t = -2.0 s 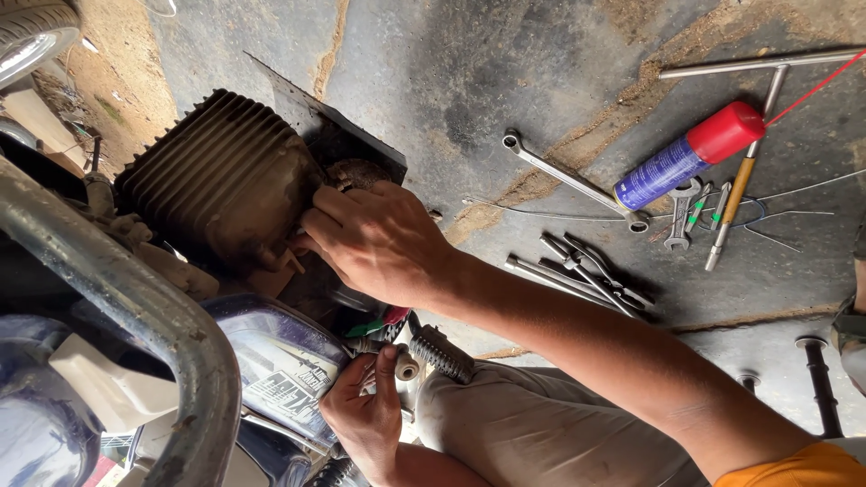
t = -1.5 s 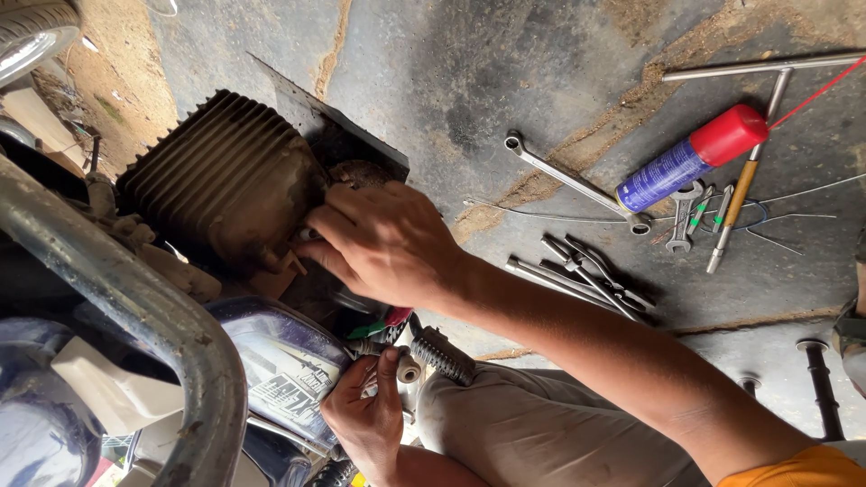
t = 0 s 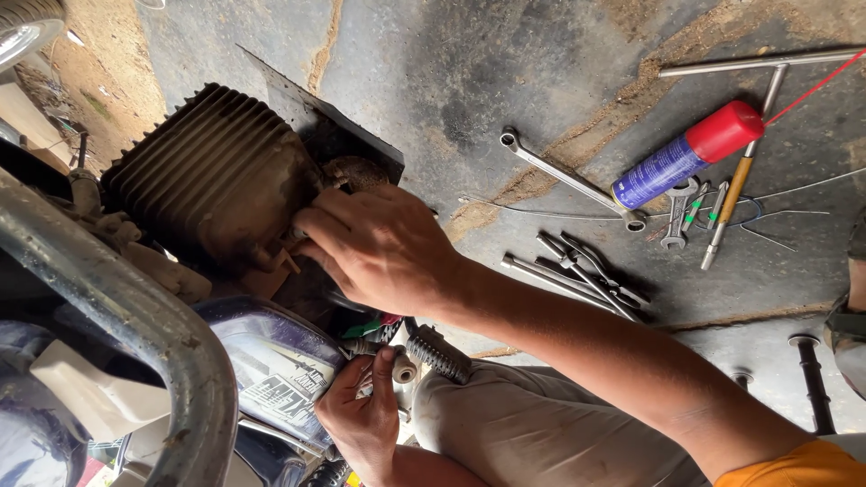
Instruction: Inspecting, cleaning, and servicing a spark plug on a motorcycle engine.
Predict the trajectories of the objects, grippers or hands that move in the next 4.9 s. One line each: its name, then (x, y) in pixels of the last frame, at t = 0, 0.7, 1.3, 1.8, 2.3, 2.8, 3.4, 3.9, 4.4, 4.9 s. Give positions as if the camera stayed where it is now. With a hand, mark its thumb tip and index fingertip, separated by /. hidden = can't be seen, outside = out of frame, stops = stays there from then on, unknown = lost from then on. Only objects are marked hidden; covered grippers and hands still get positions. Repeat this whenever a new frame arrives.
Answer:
spark plug: hidden hidden hidden (371, 244) outside hidden (560, 219) hidden hidden outside
left hand: (386, 348)/(384, 351) (385, 348)/(384, 349) (384, 351)/(383, 352) (362, 339)/(369, 344) (366, 302)/(368, 306) (329, 269)/(320, 278) unknown
right hand: (310, 238)/(307, 228) (316, 235)/(319, 224) (321, 243)/(309, 239) (375, 257)/(363, 247) outside unknown

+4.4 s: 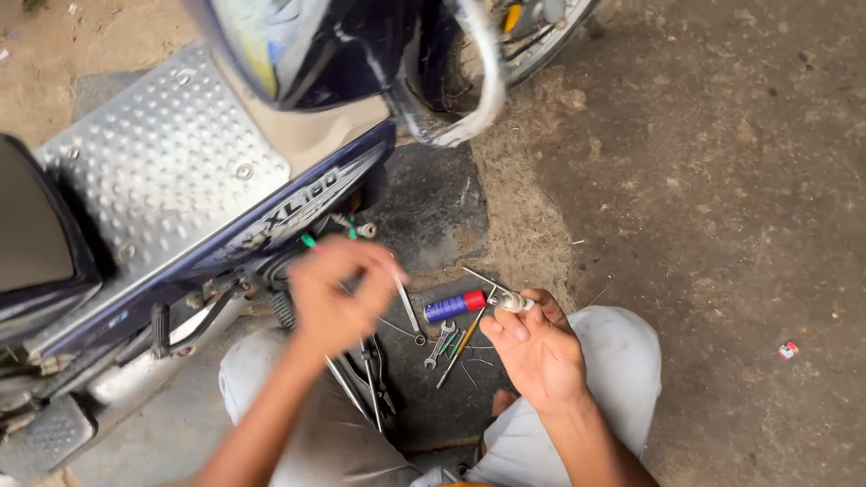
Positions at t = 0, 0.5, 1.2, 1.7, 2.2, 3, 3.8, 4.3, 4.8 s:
spark plug: (513, 303) (450, 327) (454, 336) (464, 330) (440, 319) (335, 322) (376, 298) (376, 294) (292, 316)
long thin metal wire: (464, 348) (464, 348) (464, 348) (464, 348) (464, 348) (469, 310) (468, 314) (445, 287) (496, 365)
left hand: (394, 265)/(393, 272) (440, 342)/(442, 317) (429, 347)/(441, 333) (436, 353)/(447, 329) (421, 351)/(423, 324) (326, 346)/(343, 337) (379, 316)/(388, 313) (379, 315)/(390, 306) (295, 340)/(304, 324)
right hand: (538, 307)/(529, 296) (465, 336)/(458, 328) (456, 359)/(462, 336) (461, 357)/(462, 338) (447, 347)/(450, 336) (522, 295)/(523, 294) (600, 269)/(602, 262) (482, 272)/(480, 274) (646, 297)/(632, 271)

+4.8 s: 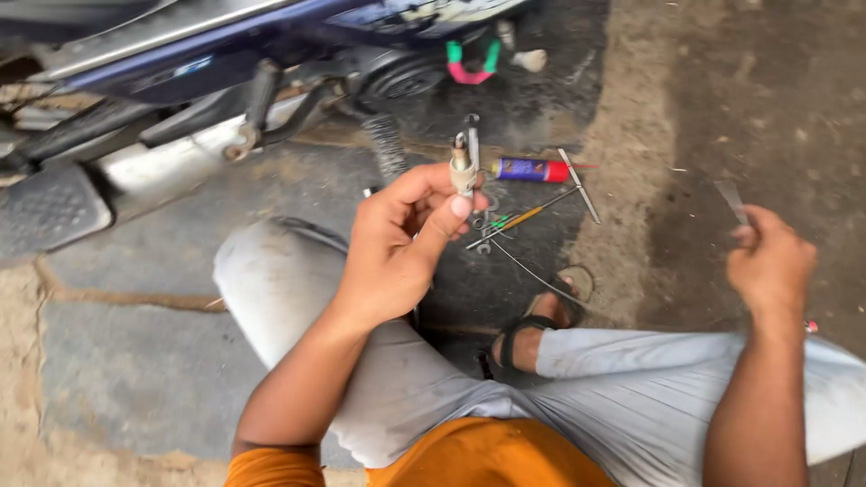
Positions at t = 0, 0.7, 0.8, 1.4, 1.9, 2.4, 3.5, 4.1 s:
spark plug: (463, 168) (464, 190) (471, 195) (572, 219) (597, 250) (490, 235) (477, 220) (478, 206)
long thin metal wire: (541, 280) (532, 265) (533, 263) (602, 247) (642, 250) (553, 247) (535, 259) (536, 253)
dark metal pliers: (394, 234) (394, 234) (394, 234) (394, 234) (394, 234) (394, 234) (405, 242) (430, 231)
left hand: (466, 202)/(475, 183) (469, 223)/(481, 200) (473, 226)/(484, 206) (540, 246)/(557, 219) (551, 259)/(559, 268) (430, 225)/(424, 248) (424, 247)/(408, 247) (420, 210)/(425, 230)
right hand: (740, 238)/(734, 210) (452, 223)/(451, 207) (447, 222)/(445, 208) (563, 290)/(558, 286) (581, 282)/(578, 242) (480, 239)/(479, 235) (468, 230)/(482, 232) (474, 223)/(471, 223)

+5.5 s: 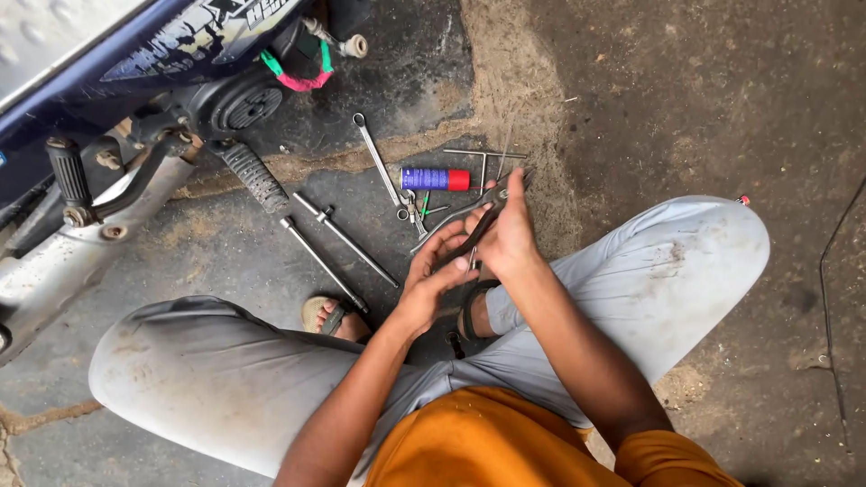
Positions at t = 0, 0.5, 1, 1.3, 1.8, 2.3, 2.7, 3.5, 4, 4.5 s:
long thin metal wire: (503, 169) (486, 195) (492, 179) (490, 183) (484, 178) (477, 182) (477, 188) (474, 184) stops
dark metal pliers: (474, 221) (568, 193) (523, 243) (508, 248) (489, 239) (490, 244) (487, 241) (481, 245) (480, 262) (527, 247)
left hand: (471, 262)/(464, 229) (444, 260)/(441, 256) (458, 237)/(463, 215) (450, 233)/(455, 231) (458, 240)/(464, 234) (476, 254)/(471, 240) (471, 226)/(461, 233) (453, 226)/(460, 226) (463, 235)/(475, 227) (453, 232)/(462, 224)
right hand: (521, 170)/(492, 188) (567, 195)/(572, 163) (522, 285)/(522, 277) (526, 325)/(498, 289) (530, 297)/(506, 274) (512, 281)/(534, 279) (524, 262)/(526, 244) (508, 289)/(501, 278) (522, 315)/(487, 306) (532, 299)/(525, 297)

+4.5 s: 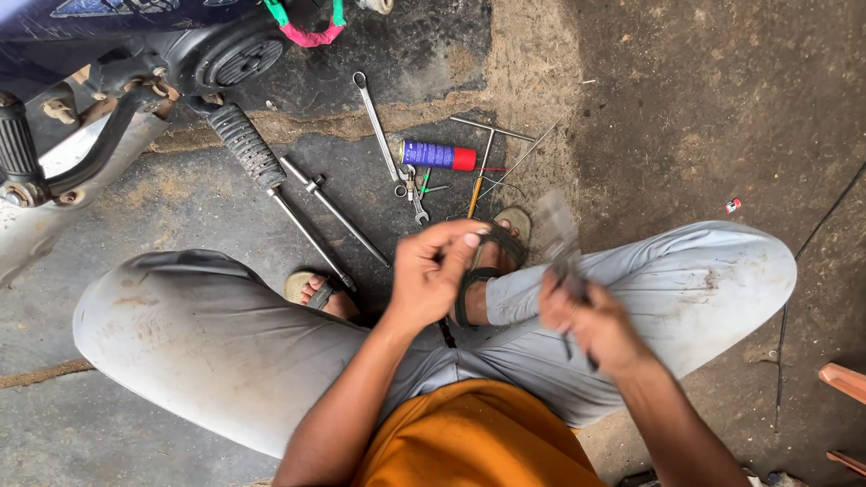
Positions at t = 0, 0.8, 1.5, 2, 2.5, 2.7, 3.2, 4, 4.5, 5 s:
long thin metal wire: (503, 179) (505, 181) (507, 185) (510, 184) (512, 183) (512, 181) (506, 188) (495, 193) (488, 193) (478, 186)
dark metal pliers: (568, 271) (522, 311) (520, 299) (529, 323) (532, 327) (536, 335) (516, 334) (527, 289) (508, 278) (486, 256)
left hand: (474, 237)/(485, 228) (485, 257)/(495, 249) (496, 270)/(499, 253) (490, 269)/(500, 258) (494, 276)/(499, 267) (494, 283)/(499, 277) (487, 277)/(491, 273) (478, 259)/(479, 251) (452, 231)/(452, 232) (453, 234)/(456, 231)
right hand: (549, 310)/(539, 306) (532, 353)/(501, 329) (508, 343)/(514, 332) (539, 365)/(505, 325) (542, 371)/(505, 337) (544, 370)/(519, 364) (557, 383)/(546, 406) (518, 314)/(530, 278) (507, 306)/(500, 283) (499, 285)/(510, 251)

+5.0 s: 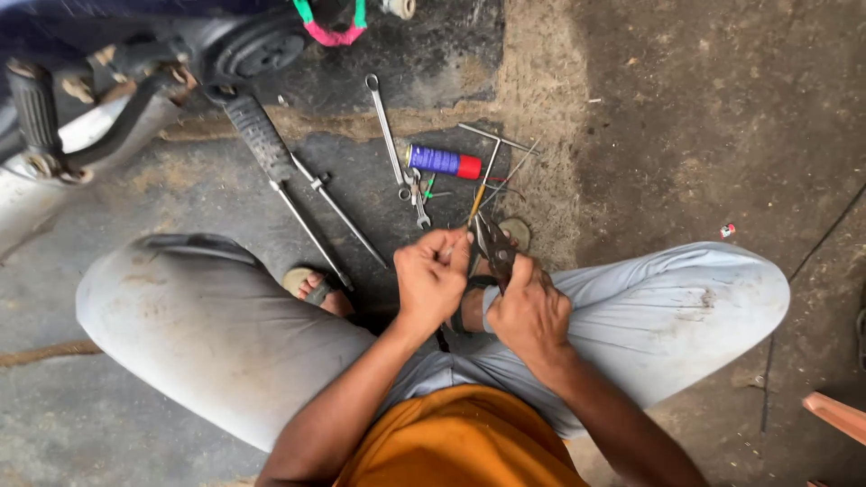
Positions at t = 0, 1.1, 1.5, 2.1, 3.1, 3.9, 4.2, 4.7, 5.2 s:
spark plug: (414, 188) (414, 188) (414, 188) hidden (488, 159) (492, 84) (491, 89) (505, 74) (498, 78)
long thin metal wire: (498, 188) (476, 221) (467, 226) (516, 176) (615, 241) (530, 137) (534, 132) (538, 140) (523, 144)
dark metal pliers: (499, 257) (456, 255) (415, 246) hidden (467, 174) stops
left hand: (469, 233)/(471, 231) (405, 197)/(416, 205) (398, 207)/(403, 205) (445, 172)/(440, 156) (485, 174)/(481, 166) (480, 185)/(471, 152) (471, 182)/(461, 156) (464, 176)/(462, 142) (469, 171)/(468, 145)
right hand: (508, 288)/(522, 256) (454, 280)/(456, 256) (412, 260)/(425, 246) (456, 211)/(442, 210) (760, 189)/(756, 166) (540, 158)/(531, 134) (530, 154)/(522, 135) (524, 155)/(509, 137) (507, 159)/(503, 141)

